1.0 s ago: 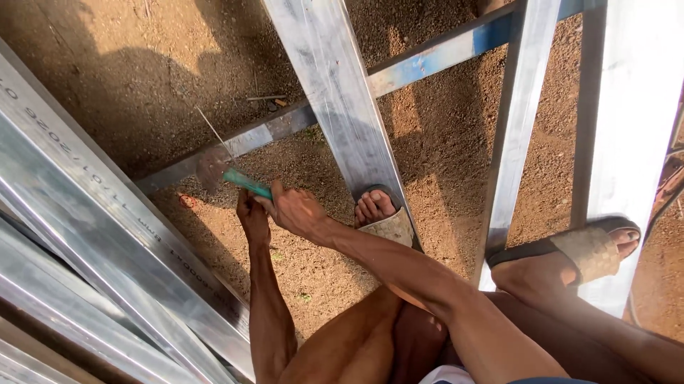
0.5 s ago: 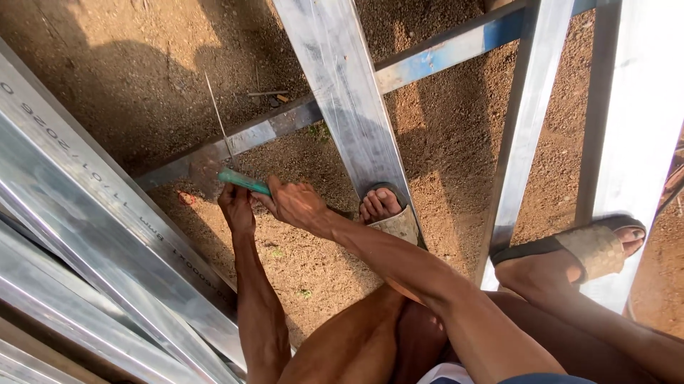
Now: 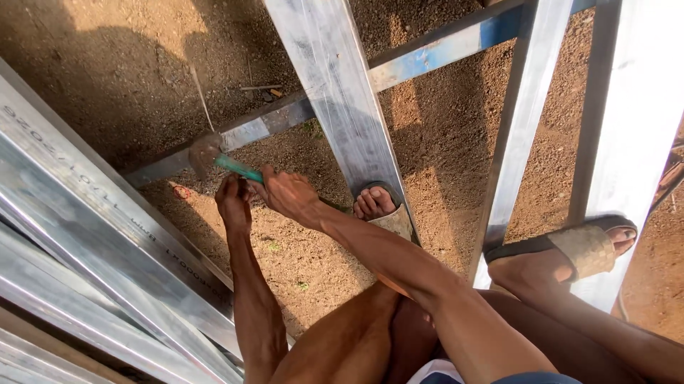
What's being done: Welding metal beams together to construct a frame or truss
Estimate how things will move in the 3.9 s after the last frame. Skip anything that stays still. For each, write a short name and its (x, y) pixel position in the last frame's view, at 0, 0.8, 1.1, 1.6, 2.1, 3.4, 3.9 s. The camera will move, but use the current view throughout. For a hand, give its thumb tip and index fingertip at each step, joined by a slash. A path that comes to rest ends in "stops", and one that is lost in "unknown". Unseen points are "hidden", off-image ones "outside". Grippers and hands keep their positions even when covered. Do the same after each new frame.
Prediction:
hammer with green handle: (242, 170) (235, 187) (234, 174) (236, 179) (240, 179) (236, 167) (235, 185)
bent thin welding rod: (207, 115) (215, 118) (217, 115) (209, 116) (202, 110) (196, 103) (199, 118)
left hand: (233, 176)/(242, 177) (236, 180)/(235, 178) (237, 180)/(235, 177) (235, 177)/(231, 175) (239, 175)/(223, 168) stops
right hand: (256, 183)/(270, 182) (252, 200)/(266, 193) (248, 188)/(265, 189) (256, 193)/(269, 189) (257, 192)/(272, 189) (273, 180)/(276, 164) (252, 199)/(265, 194)

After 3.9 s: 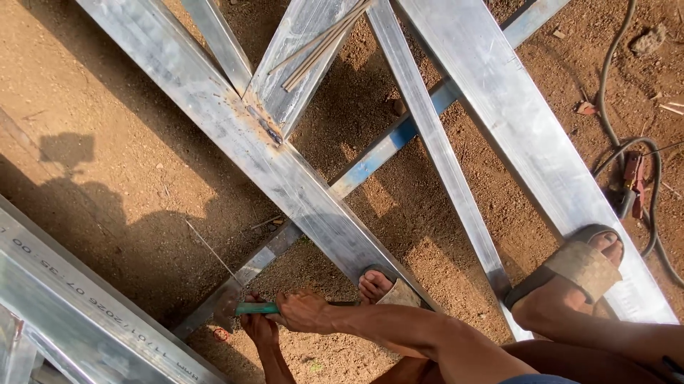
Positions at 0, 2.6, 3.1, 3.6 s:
hammer with green handle: (259, 308) (634, 185) (503, 149) (499, 153)
bent thin welding rod: (220, 260) hidden hidden (203, 93)
right hand: (269, 315)/(281, 308) outside (574, 158)/(571, 151) (618, 198)/(646, 193)

